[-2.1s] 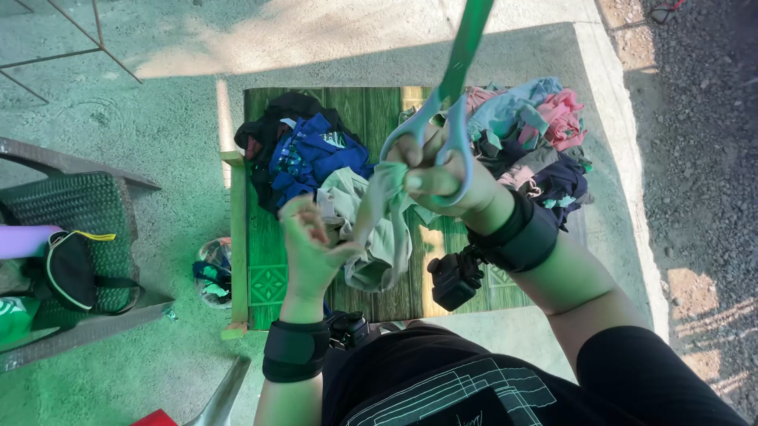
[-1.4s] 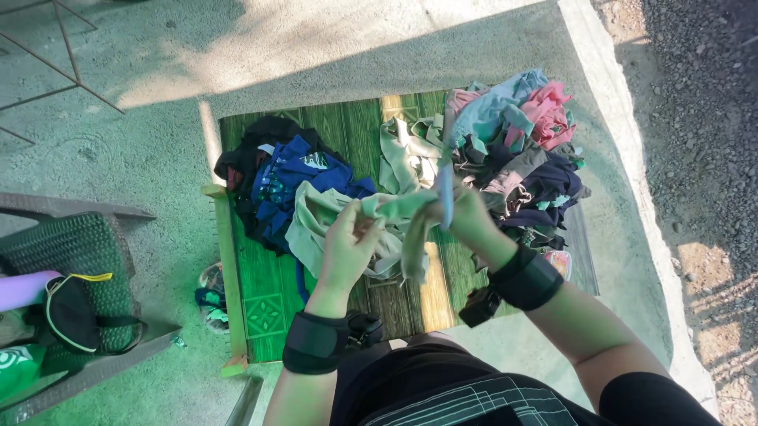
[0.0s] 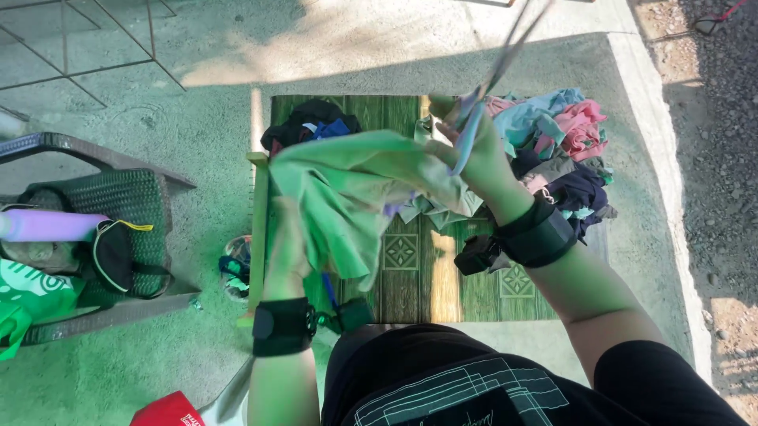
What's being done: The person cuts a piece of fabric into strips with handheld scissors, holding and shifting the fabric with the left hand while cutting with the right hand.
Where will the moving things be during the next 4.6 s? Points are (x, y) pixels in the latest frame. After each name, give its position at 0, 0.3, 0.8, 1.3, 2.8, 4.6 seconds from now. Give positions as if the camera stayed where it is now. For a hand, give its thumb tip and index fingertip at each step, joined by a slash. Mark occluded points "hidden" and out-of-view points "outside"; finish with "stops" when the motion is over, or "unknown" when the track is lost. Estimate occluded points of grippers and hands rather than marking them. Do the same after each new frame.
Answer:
scissors with lavender handles: (481, 97) (416, 217) (540, 99) (492, 12) (476, 229) hidden
light green printed fabric: (349, 195) (393, 218) (428, 199) (393, 137) (393, 162) (517, 165)
left hand: (281, 199)/(317, 191) (338, 213)/(373, 207) (384, 233)/(397, 208) (339, 130)/(346, 115) (373, 185)/(372, 190) (502, 42)/(482, 24)
right hand: (433, 148)/(450, 133) (411, 248)/(404, 223) (491, 182)/(484, 163) (464, 69)/(452, 56) (462, 257)/(466, 243) unknown

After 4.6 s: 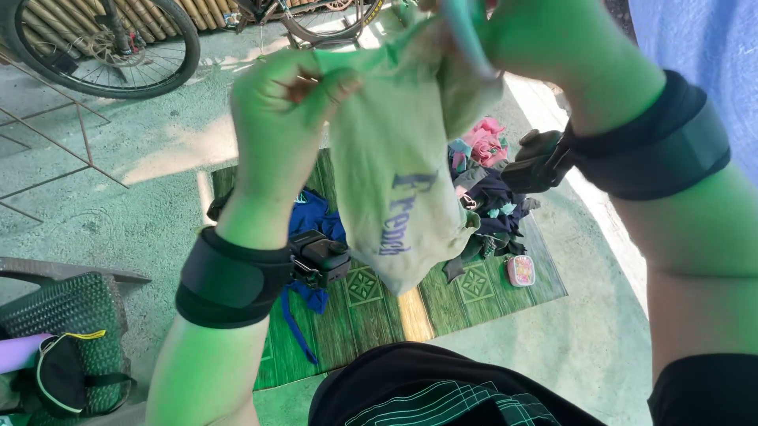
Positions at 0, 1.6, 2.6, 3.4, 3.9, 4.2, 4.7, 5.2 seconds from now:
scissors with lavender handles: hidden (454, 2) (371, 215) (372, 231) (371, 236) (354, 267) (430, 287) (412, 276)
light green printed fabric: (397, 160) (328, 141) (281, 208) (285, 205) (287, 206) (286, 200) (284, 203) (276, 207)
left hand: (353, 80)/(339, 71) (234, 193)/(230, 187) (326, 249)/(341, 235) (333, 260)/(342, 250) (368, 269)/(371, 257) (337, 256)/(368, 244) (343, 242)/(350, 232) (348, 249)/(348, 240)

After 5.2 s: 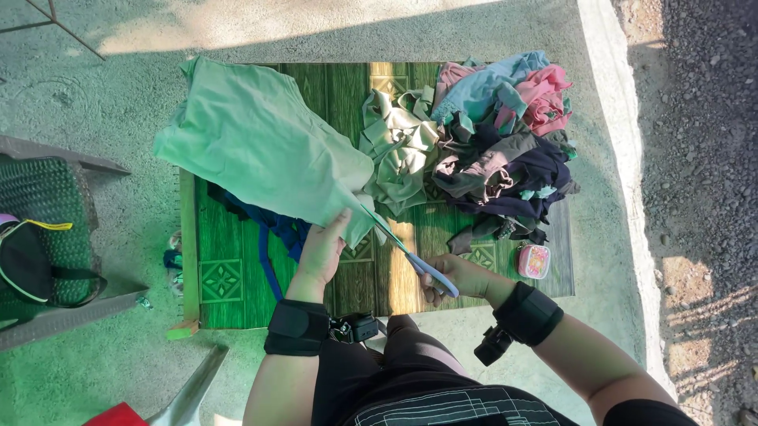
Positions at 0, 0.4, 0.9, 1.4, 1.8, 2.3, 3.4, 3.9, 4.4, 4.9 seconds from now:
scissors with lavender handles: (410, 256) (403, 256) (399, 258) (402, 263) (429, 263) (334, 202) (355, 207) (361, 196) (340, 209) (364, 201)
left hand: (346, 213)/(346, 199) (367, 236)/(361, 210) (365, 236)/(353, 208) (366, 242)/(356, 214) (350, 231)/(351, 217) (328, 238)/(361, 234) (350, 239)/(354, 236) (352, 238)/(356, 238) (351, 241)/(354, 238) (324, 254)/(310, 242)
right hand: (420, 279)/(423, 285) (422, 278)/(417, 285) (412, 281)/(417, 288) (412, 288)/(426, 294) (450, 283)/(449, 287) (341, 246)/(353, 229) (356, 243)/(360, 233) (355, 236)/(363, 225) (347, 241)/(353, 227) (362, 228)/(366, 219)

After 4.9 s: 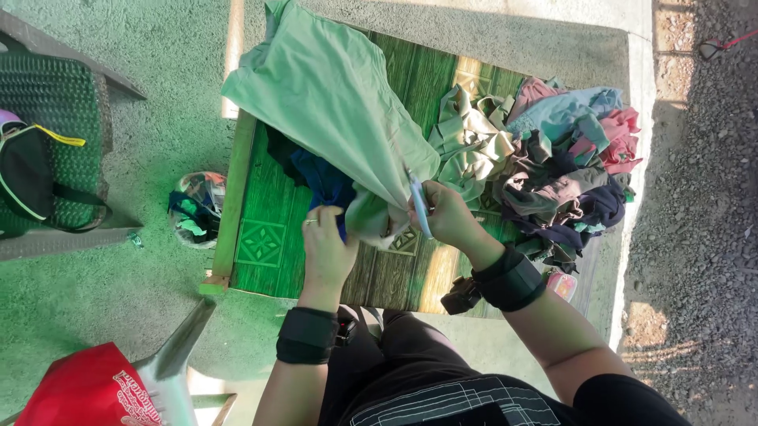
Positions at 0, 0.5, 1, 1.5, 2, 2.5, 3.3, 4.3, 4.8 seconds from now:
scissors with lavender handles: (415, 189) (401, 191) (479, 205) (448, 271) (430, 260) (431, 256) (439, 265) (428, 255) (431, 254)
light green printed fabric: (329, 112) (334, 115) (334, 112) (334, 117) (330, 122) (330, 128) (329, 124) stops
left hand: (358, 233)/(348, 217) (405, 234)/(407, 217) (386, 209)/(400, 199) (382, 217)/(387, 203) (367, 213)/(380, 207) (366, 214)/(388, 213) (371, 209)/(383, 201) (374, 223)/(385, 207) (362, 197)/(375, 189)
right hand: (407, 216)/(412, 208) (398, 231)/(405, 212) (452, 233)/(461, 221) (457, 297)/(455, 296) (447, 284)/(439, 291) (447, 282)/(444, 288) (447, 291)/(451, 295) (436, 282)/(445, 288) (439, 283)/(449, 287)

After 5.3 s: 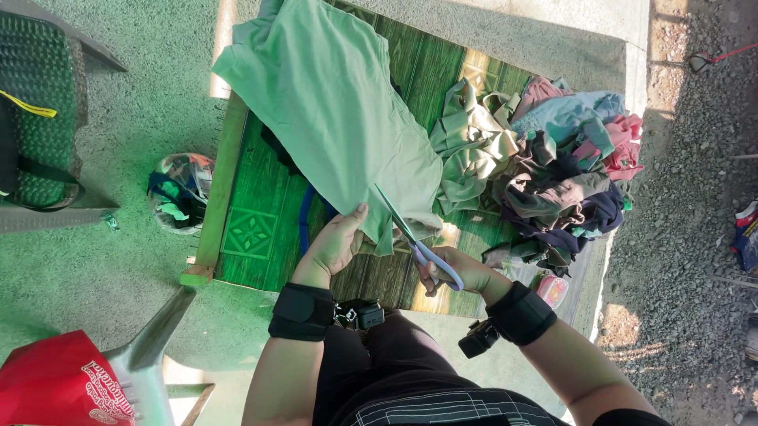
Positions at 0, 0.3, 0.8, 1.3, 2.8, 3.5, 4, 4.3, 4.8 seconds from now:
scissors with lavender handles: (416, 243) (415, 245) (419, 245) (411, 233) (401, 225) (396, 220) (390, 217) (383, 211) (395, 209)
left hand: (362, 203)/(385, 210) (360, 206)/(384, 210) (371, 201)/(370, 198) (383, 216)/(376, 188) (357, 198)/(365, 186) (368, 201)/(364, 180) (367, 211)/(364, 187) (368, 212)/(367, 195) (336, 159)/(339, 147)
right hand: (431, 267)/(426, 275) (426, 268)/(428, 278) (432, 273)/(433, 276) (424, 257)/(424, 267) (413, 256)/(420, 262) (411, 244)/(409, 257) (406, 239)/(407, 253) (398, 237)/(405, 249) (405, 235)/(412, 248)

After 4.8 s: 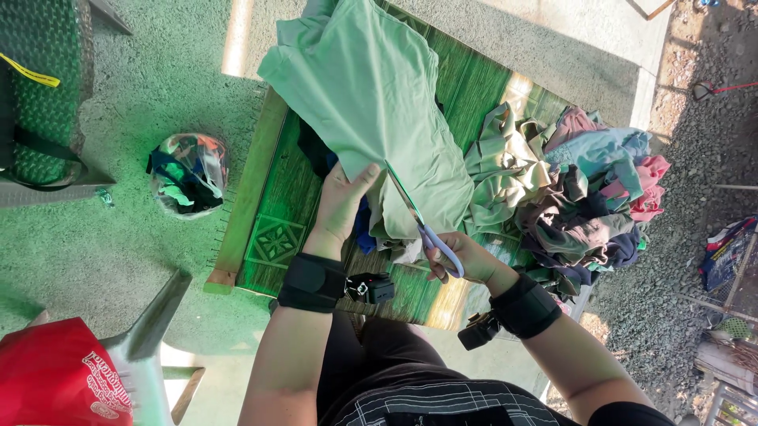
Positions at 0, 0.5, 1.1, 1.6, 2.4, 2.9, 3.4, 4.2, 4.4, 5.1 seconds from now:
scissors with lavender handles: (420, 224) (410, 214) (469, 157) (458, 143) (434, 220) (442, 209) (454, 275) (443, 270) (436, 257) (424, 251)
light green printed fabric: (370, 112) (369, 113) (361, 121) (369, 125) (381, 144) (395, 147) stops
left hand: (372, 170)/(373, 156) (378, 190)/(376, 174) (369, 193)/(374, 187) (369, 205)/(372, 191) (393, 242)/(395, 228) (375, 197)/(403, 199) (374, 202)/(393, 197) (393, 225)/(401, 210) (399, 236)/(406, 217) (400, 241)/(397, 204)
right hand: (430, 252)/(433, 264) (424, 240)/(422, 251) (443, 193)/(474, 184) (441, 181)/(459, 175) (424, 240)/(430, 232) (423, 260)/(427, 242) (465, 300)/(451, 292) (467, 297)/(454, 303) (457, 284)/(442, 289) (437, 276)/(440, 287)

